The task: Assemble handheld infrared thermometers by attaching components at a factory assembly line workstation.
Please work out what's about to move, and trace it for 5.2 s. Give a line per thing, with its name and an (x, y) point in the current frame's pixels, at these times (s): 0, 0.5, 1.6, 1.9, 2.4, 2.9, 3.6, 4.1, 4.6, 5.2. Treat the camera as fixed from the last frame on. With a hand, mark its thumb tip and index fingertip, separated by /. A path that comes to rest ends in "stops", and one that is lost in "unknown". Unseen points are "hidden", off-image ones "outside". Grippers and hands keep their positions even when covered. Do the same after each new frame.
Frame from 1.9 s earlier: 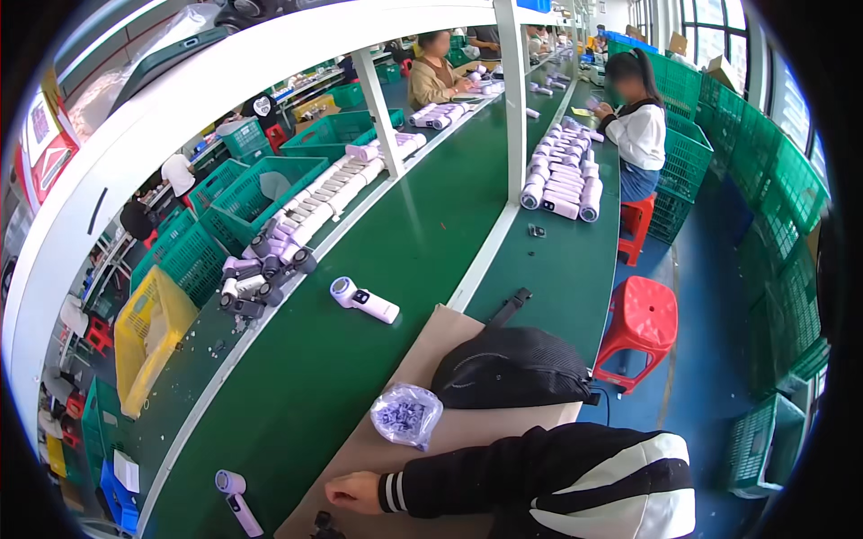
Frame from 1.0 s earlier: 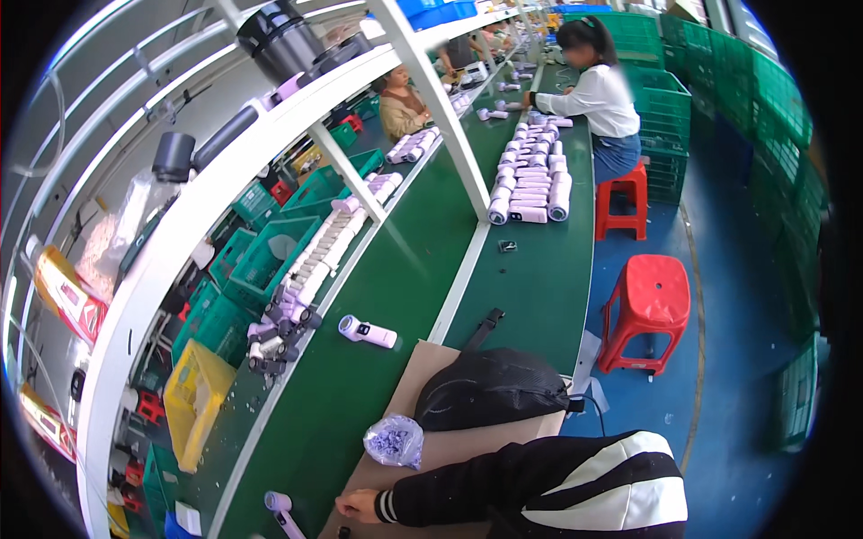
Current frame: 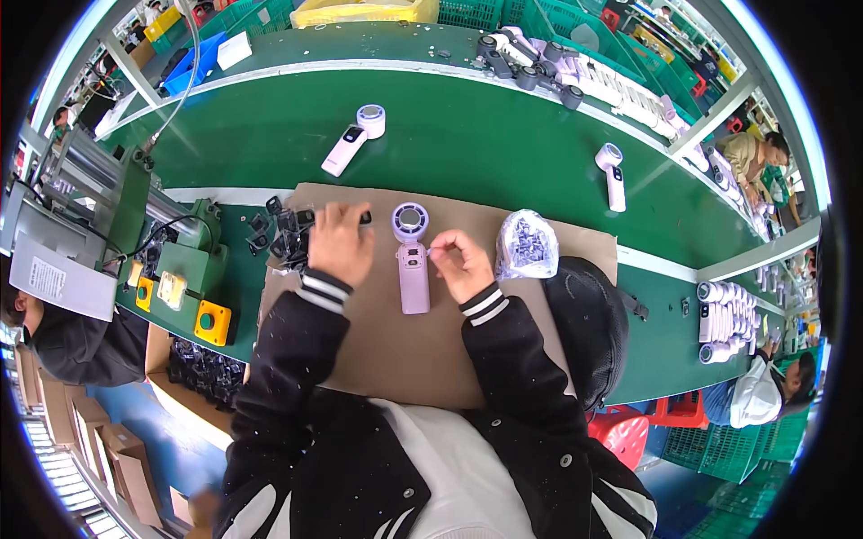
lilac handheld device: (413, 259) (413, 259) (413, 259) (407, 263) (411, 239) (425, 230) (372, 200) (506, 144) (616, 182) (599, 178)
small black screen cover: (363, 217) (362, 228) (407, 257) (406, 261) (410, 248) (393, 235) (367, 215) (507, 152) (618, 181) hidden
left hand: (373, 241)/(366, 213) (373, 239)/(367, 230) (397, 274)/(401, 250) (391, 271)/(388, 254) (401, 267)/(400, 245) (405, 255)/(403, 236) (363, 224)/(363, 207) (409, 258)/(404, 222) (442, 304)/(450, 281) (444, 312)/(454, 298)
right hand: (434, 260)/(433, 257) (422, 270)/(418, 265) (421, 264)/(427, 266) (423, 264)/(427, 262) (420, 259)/(421, 240) (420, 254)/(422, 238) (409, 262)/(404, 246) (495, 212)/(480, 213) (615, 206)/(608, 212) (608, 191)/(610, 182)

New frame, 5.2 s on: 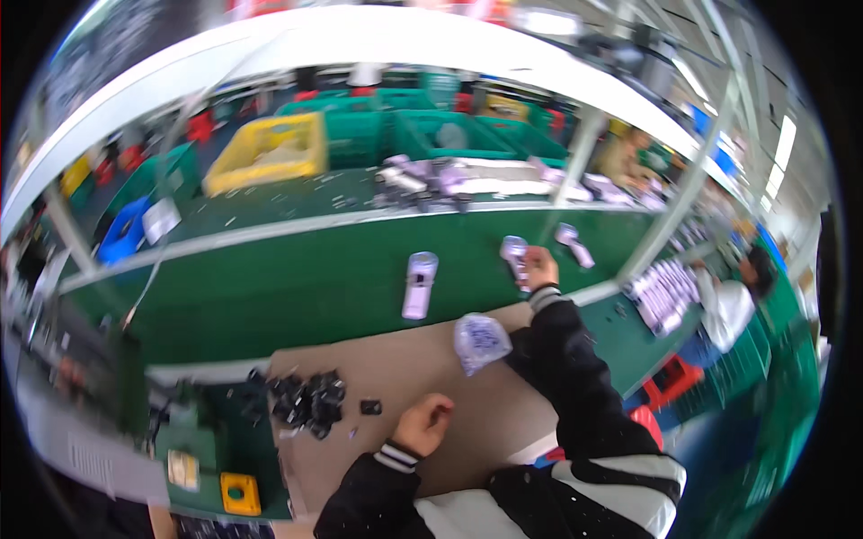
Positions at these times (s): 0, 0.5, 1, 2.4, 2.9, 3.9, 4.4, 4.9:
lilac handheld device: (516, 261) (546, 302) stops
small black screen cover: hidden hidden hidden (370, 381) (367, 389) (381, 383) (373, 401) (372, 401)
left hand: (442, 414)/(446, 400) (487, 460)/(488, 456) (491, 441)/(490, 449) (493, 439)/(485, 446) (492, 437)/(486, 444) (494, 439)/(496, 446) (493, 441)/(492, 446) (489, 442)/(487, 445)
right hand: (525, 266)/(524, 258) (361, 384)/(351, 388) (371, 372)/(362, 368) (365, 385)/(349, 378) (370, 390)/(349, 388) (374, 392)/(368, 392) (370, 409)/(356, 404) (376, 407)/(352, 400)

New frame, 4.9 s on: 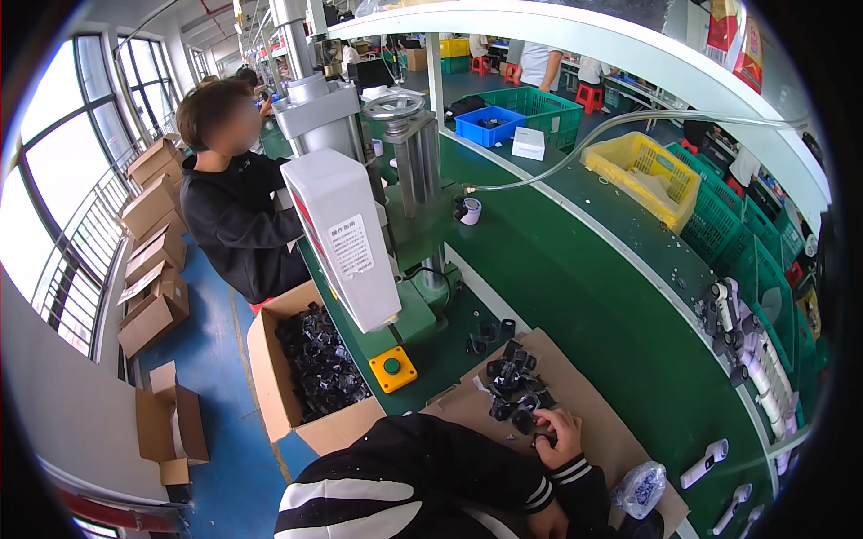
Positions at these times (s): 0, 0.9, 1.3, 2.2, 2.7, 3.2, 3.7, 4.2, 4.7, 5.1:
left hand: outside (550, 536)/(547, 537) (554, 536)/(549, 537) outside outside stops
right hand: (541, 438)/(537, 416) (554, 435)/(561, 425) (559, 448)/(565, 434) (555, 449)/(553, 438) (552, 432)/(553, 410) (555, 429)/(557, 406) (542, 435)/(544, 414) (553, 425)/(549, 416) stops

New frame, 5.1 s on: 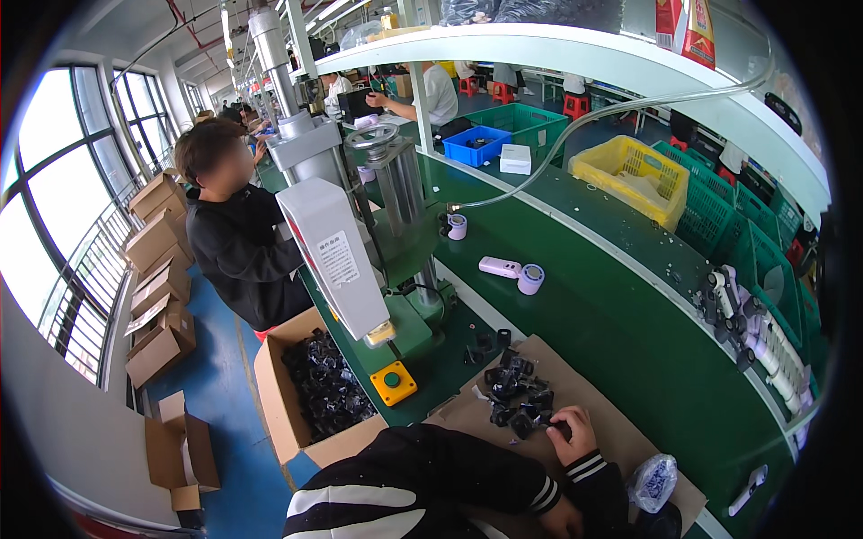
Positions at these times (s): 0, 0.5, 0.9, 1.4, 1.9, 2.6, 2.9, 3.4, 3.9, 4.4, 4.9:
lilac handheld device: (512, 272) (512, 272) (512, 272) (512, 272) (512, 272) (512, 272) (512, 272) (512, 272) (512, 272) (591, 341) (596, 342)
small black screen cover: (560, 429) (551, 420) (547, 427) (542, 430) (539, 431) hidden hidden hidden hidden hidden hidden
pile of black screen covers: (516, 393) (516, 393) (516, 393) (516, 393) (516, 393) (512, 387) (470, 355) stops
left hand: outside outside outside outside outside outside outside outside (586, 446)/(603, 453) (559, 331)/(564, 318) (578, 330)/(583, 323)
right hand: (554, 431)/(555, 423) (558, 426)/(556, 420) (566, 432)/(559, 427) (559, 434)/(552, 422) (550, 436)/(546, 421) (496, 436)/(526, 376) (462, 405)/(484, 347) (486, 407)/(514, 344) (676, 519)/(683, 503) (658, 492)/(662, 477) (640, 486)/(645, 477)

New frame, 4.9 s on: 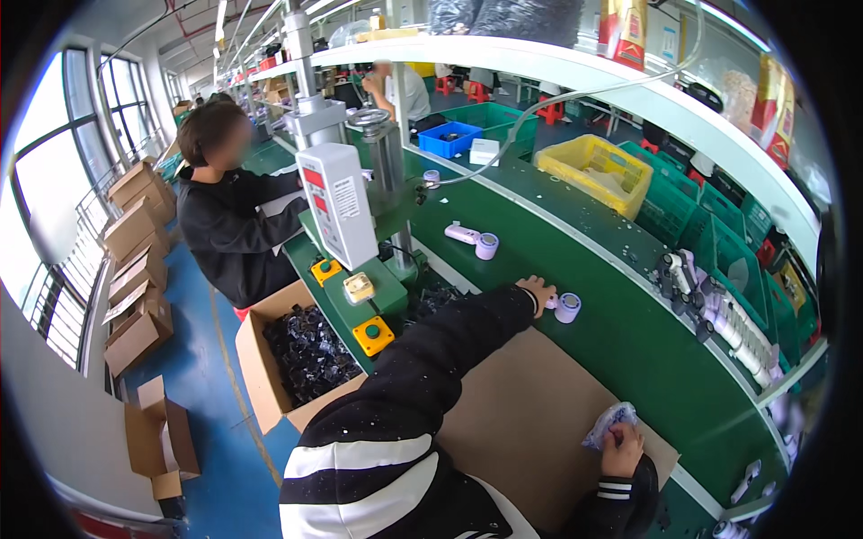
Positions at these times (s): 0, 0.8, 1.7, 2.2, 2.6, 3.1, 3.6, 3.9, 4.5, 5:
lilac handheld device: (554, 303) (536, 382) (533, 396) (533, 396) (533, 396) (533, 396) (533, 396) (533, 396) (537, 386) (544, 391)
small black screen cover: hidden hidden hidden (494, 290) (543, 360) (537, 358) (540, 368) (540, 382) (537, 391) (550, 392)
left hand: (540, 301)/(544, 295) (538, 395)/(535, 373) (472, 306)/(472, 297) (499, 299)/(502, 295) (537, 356)/(543, 346) (534, 357)/(540, 344) (533, 358)/(537, 346) (530, 373)/(537, 357) (530, 386)/(524, 383) (537, 391)/(541, 376)
right hand: (610, 440)/(613, 431) (619, 436)/(621, 429) (575, 390)/(575, 387) (550, 401)/(552, 397) (539, 401)/(540, 396) (538, 402)/(539, 397) (538, 401)/(545, 392) (546, 396)/(551, 394) (540, 405)/(542, 410) (546, 397)/(550, 383)

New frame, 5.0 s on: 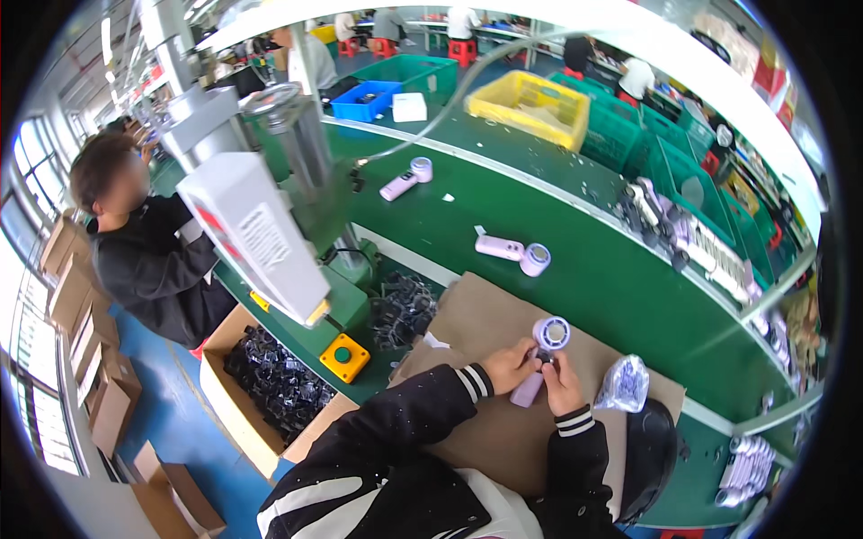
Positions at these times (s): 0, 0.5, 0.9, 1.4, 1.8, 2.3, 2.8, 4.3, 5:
lilac handheld device: (539, 360) (555, 346) (559, 348) (568, 350) (537, 310) (502, 276) (546, 237) stops
lilac handheld device: (514, 252) (514, 252) (514, 252) (514, 252) (514, 252) (514, 252) (572, 281) (536, 375) (530, 367)
small black screen cover: (543, 356) (557, 350) (557, 356) (537, 320) (523, 296) (504, 267) (547, 233) stops
left hand: (534, 363)/(533, 345) (539, 363)/(547, 334) (541, 369)/(552, 343) (540, 359)/(545, 343) (524, 329)/(524, 317) (515, 324)/(495, 291) (526, 331)/(512, 294) (541, 364)/(551, 328) (434, 308)/(438, 298)
right hand: (545, 369)/(546, 352) (556, 365)/(562, 344) (558, 369)/(564, 348) (556, 360)/(559, 344) (520, 358)/(525, 337) (506, 293)/(501, 289) (546, 268)/(562, 256) (644, 412)/(641, 405) (627, 390)/(628, 385)

